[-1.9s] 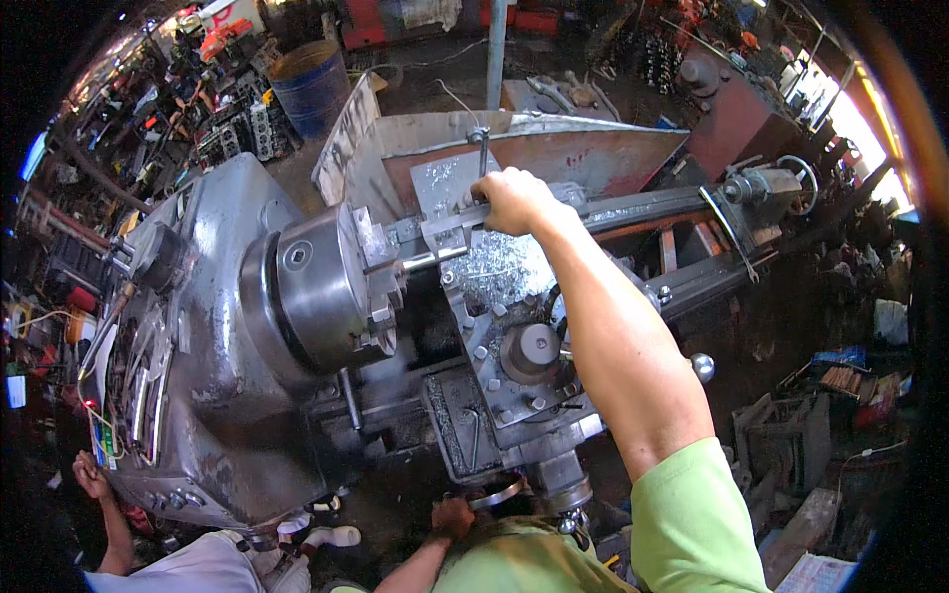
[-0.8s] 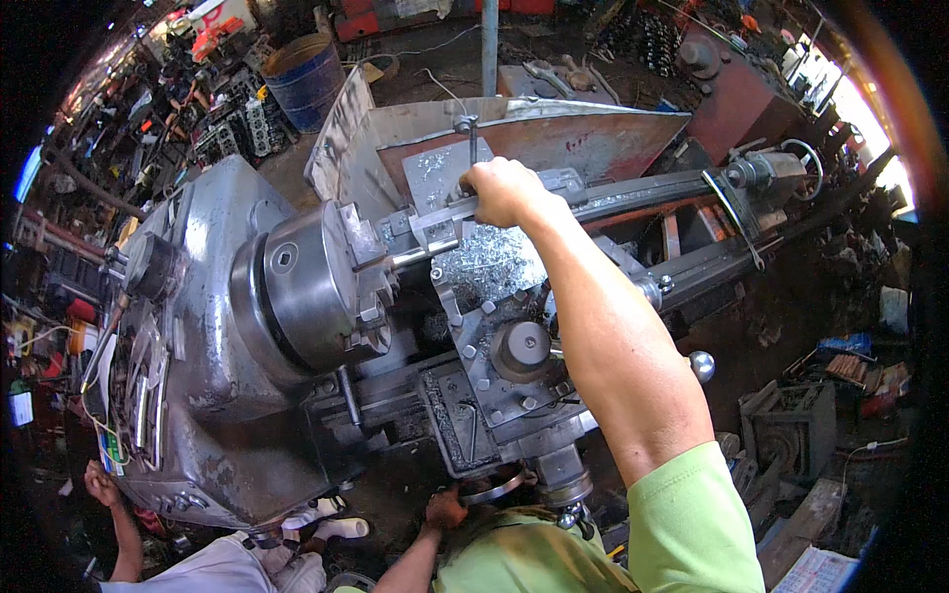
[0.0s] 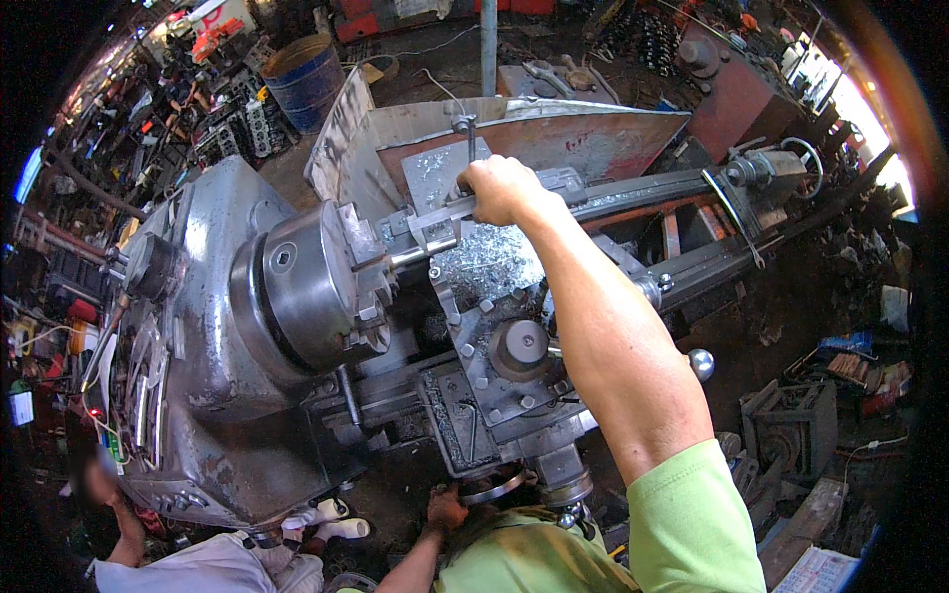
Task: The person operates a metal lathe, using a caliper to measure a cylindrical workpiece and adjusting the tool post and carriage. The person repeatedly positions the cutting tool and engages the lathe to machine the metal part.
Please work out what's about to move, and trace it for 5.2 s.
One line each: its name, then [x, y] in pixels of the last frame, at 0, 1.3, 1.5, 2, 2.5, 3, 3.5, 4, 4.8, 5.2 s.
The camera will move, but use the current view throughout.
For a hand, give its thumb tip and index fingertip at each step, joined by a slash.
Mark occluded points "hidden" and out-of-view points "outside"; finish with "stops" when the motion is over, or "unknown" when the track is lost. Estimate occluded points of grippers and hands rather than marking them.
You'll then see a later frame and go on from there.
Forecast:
steel vernier caliper: [455, 209] [500, 518] [552, 452] [552, 423] [567, 421] stops
large steel carriage handwheel: [491, 486] [490, 470] [486, 467] [475, 467] [487, 466] [481, 471] [489, 473] stops
chrome cross-slide ball crank: [571, 516] [571, 516] [571, 516] [571, 516] [571, 516] [571, 516] [571, 516] [567, 514] [570, 512] [558, 542]
orange-tipped lathe control lever: hidden hidden hidden [657, 394] [649, 353] [644, 342] [615, 426] stops
left hand: [468, 508]/[455, 482] [465, 486]/[452, 466] [460, 483]/[446, 463] [452, 485]/[426, 467] [470, 502]/[439, 494] [465, 518]/[439, 509] [472, 489]/[451, 476] [467, 483]/[457, 468] [467, 481]/[454, 461] [466, 483]/[456, 479]
right hand: [488, 204]/[471, 193] [529, 511]/[517, 501] [567, 458]/[565, 435] [561, 434]/[558, 414] [647, 355]/[659, 344] [634, 336]/[646, 331] [627, 437]/[631, 426] [572, 494]/[589, 477] [585, 489]/[593, 478] [556, 510]/[602, 464]

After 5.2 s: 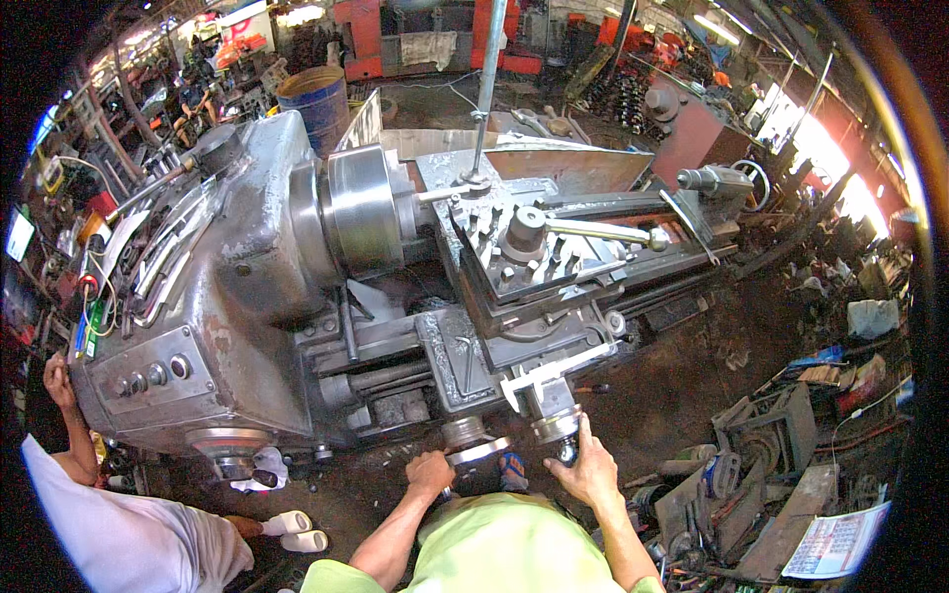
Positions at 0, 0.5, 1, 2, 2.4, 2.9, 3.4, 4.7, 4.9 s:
left hand: [448, 465]/[438, 463] [450, 468]/[433, 462] [450, 468]/[432, 461] [448, 468]/[431, 462] [449, 470]/[430, 461] [448, 468]/[431, 462] [447, 471]/[427, 456] [454, 523]/[438, 527] [457, 535]/[440, 538]
right hand: [549, 466]/[590, 415] [558, 455]/[590, 410] [582, 438]/[574, 419] [541, 473]/[578, 434] [558, 474]/[570, 450] [564, 468]/[567, 449] [553, 468]/[566, 468] [614, 316]/[622, 302] [608, 308]/[619, 292]

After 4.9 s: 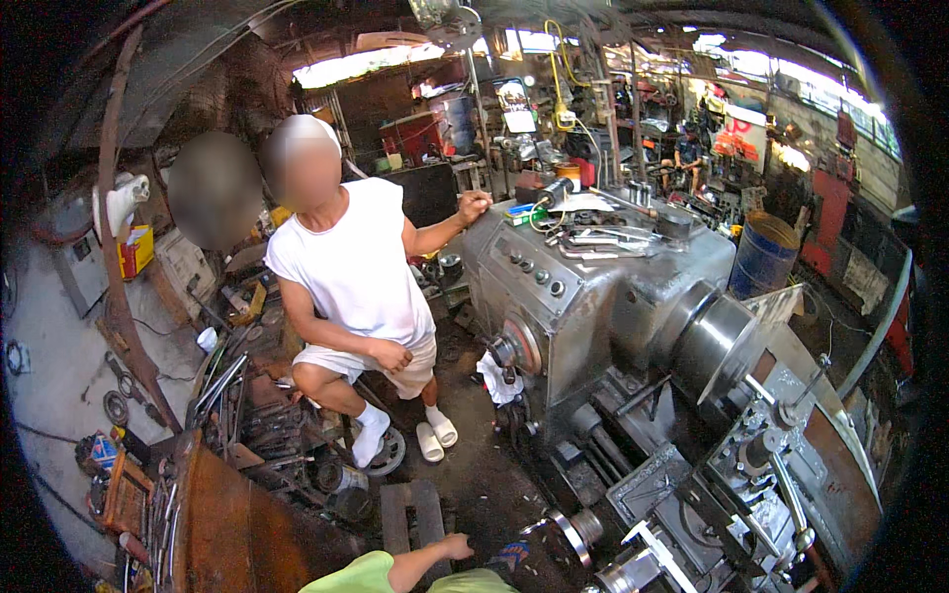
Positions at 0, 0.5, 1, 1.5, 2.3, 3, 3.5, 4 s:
steel vernier caliper: [669, 560] [669, 560] [669, 560] [669, 560] [658, 558] [822, 442] [804, 377] [792, 395]
small metal bearing: hidden hidden [569, 293] [569, 292] [560, 284] [678, 272] stops
left hand: [476, 549]/[469, 537] [510, 374]/[515, 364] [578, 293]/[575, 270] [580, 293]/[575, 271] [578, 280]/[573, 265] [686, 268]/[687, 262] stops
right hand: outside outside outside [655, 534]/[680, 510] [660, 579]/[673, 561] [799, 500]/[820, 461] [805, 393]/[817, 379] [792, 415]/[801, 398]

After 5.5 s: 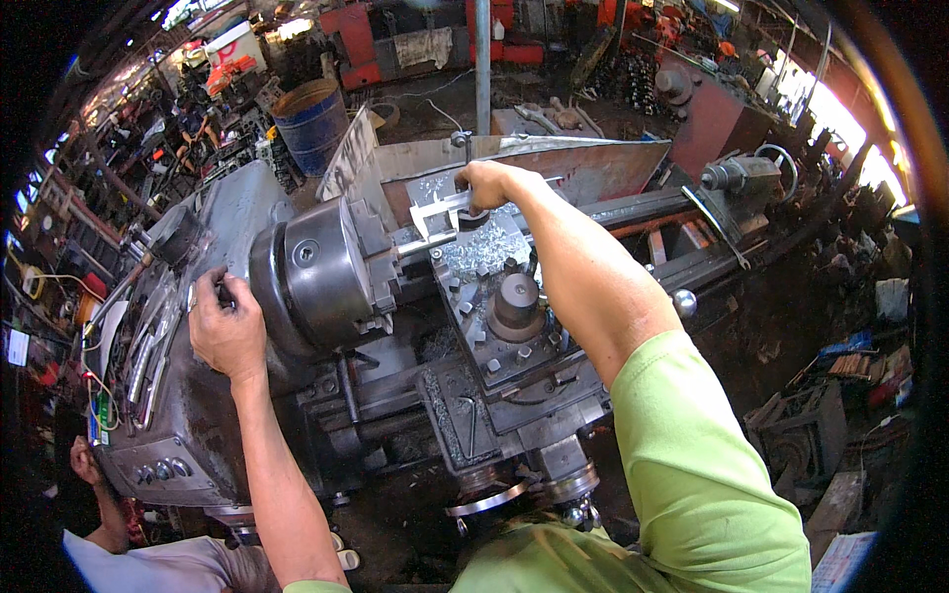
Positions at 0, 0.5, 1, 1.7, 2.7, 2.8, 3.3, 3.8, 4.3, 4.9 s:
steel vernier caliper: [452, 203] [451, 204] [451, 203] [493, 376] [472, 483] [455, 490] [186, 483] hidden hidden hidden
small metal bearing: [224, 295] [224, 295] [223, 294] [230, 267] [472, 491] [498, 506] [611, 430] [631, 466] [675, 415] hidden
orange-tipped lathe control lever: hidden hidden hidden hidden [678, 410] [678, 410] hidden hidden hidden [635, 372]
left hand: [225, 277]/[218, 271] [224, 276]/[217, 270] [225, 276]/[217, 270] [236, 257]/[218, 257] [500, 521]/[495, 510] [477, 532]/[476, 524] [212, 516]/[192, 508] [107, 355]/[93, 336] [443, 516]/[424, 492] [561, 550]/[530, 550]
right hand: [479, 207]/[459, 190] [475, 214]/[461, 190] [477, 215]/[461, 190] [584, 376]/[554, 325] [483, 527]/[464, 501] [492, 526]/[471, 495] [601, 437]/[595, 429] [620, 475]/[619, 461] [666, 414]/[670, 409] [623, 381]/[627, 375]

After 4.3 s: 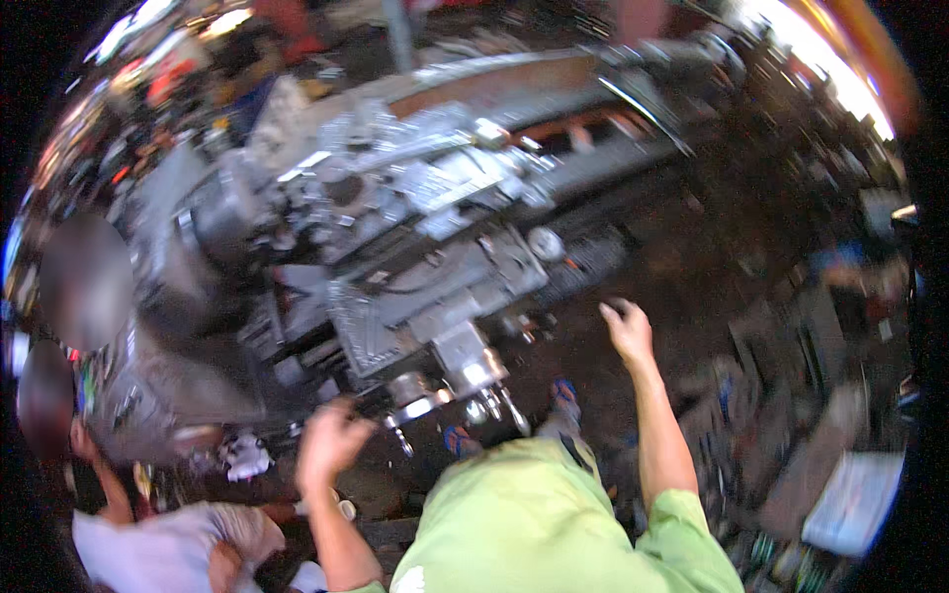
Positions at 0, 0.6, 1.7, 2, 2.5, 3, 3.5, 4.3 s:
left hand: [361, 425]/[346, 404] [509, 467]/[480, 469] [496, 436]/[476, 445] [495, 440]/[482, 442] [502, 437]/[483, 440] [482, 429]/[469, 433] [503, 428]/[489, 427] [523, 405]/[506, 408]
right hand: [603, 306]/[612, 303] [567, 283]/[574, 278] [579, 230]/[583, 227] [552, 160]/[541, 129] [537, 189]/[525, 156] [540, 186]/[521, 149] [542, 191]/[505, 159] [552, 195]/[539, 152]

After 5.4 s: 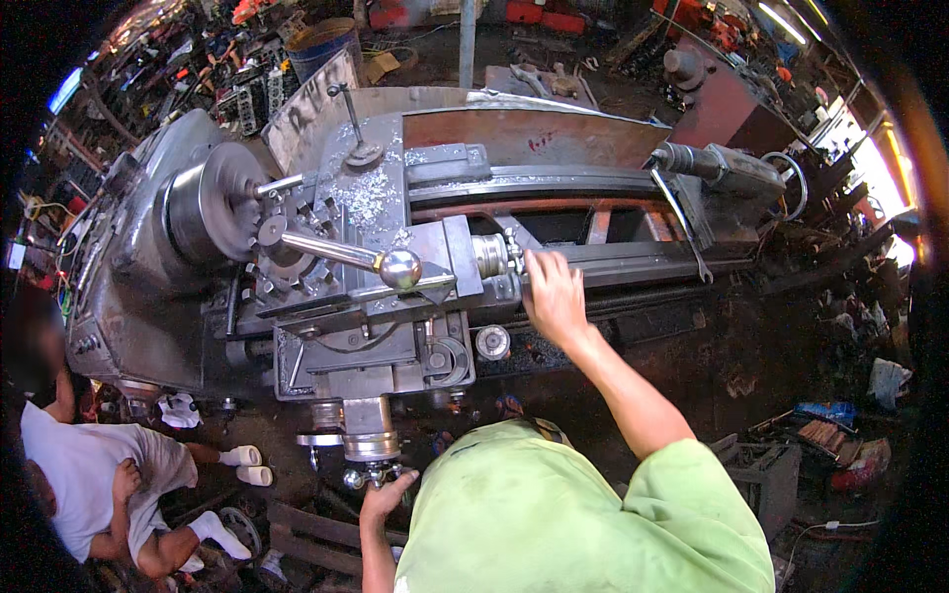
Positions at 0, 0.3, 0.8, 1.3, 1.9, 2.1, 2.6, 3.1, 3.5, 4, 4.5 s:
right hand: [526, 292]/[528, 250] [518, 267]/[503, 220] [525, 269]/[522, 231] [522, 268]/[516, 214] [527, 261]/[519, 218] [528, 280]/[525, 232] [527, 267]/[517, 228] [528, 265]/[526, 222] [529, 264]/[529, 215] [542, 267]/[537, 240] [540, 285]/[548, 252]

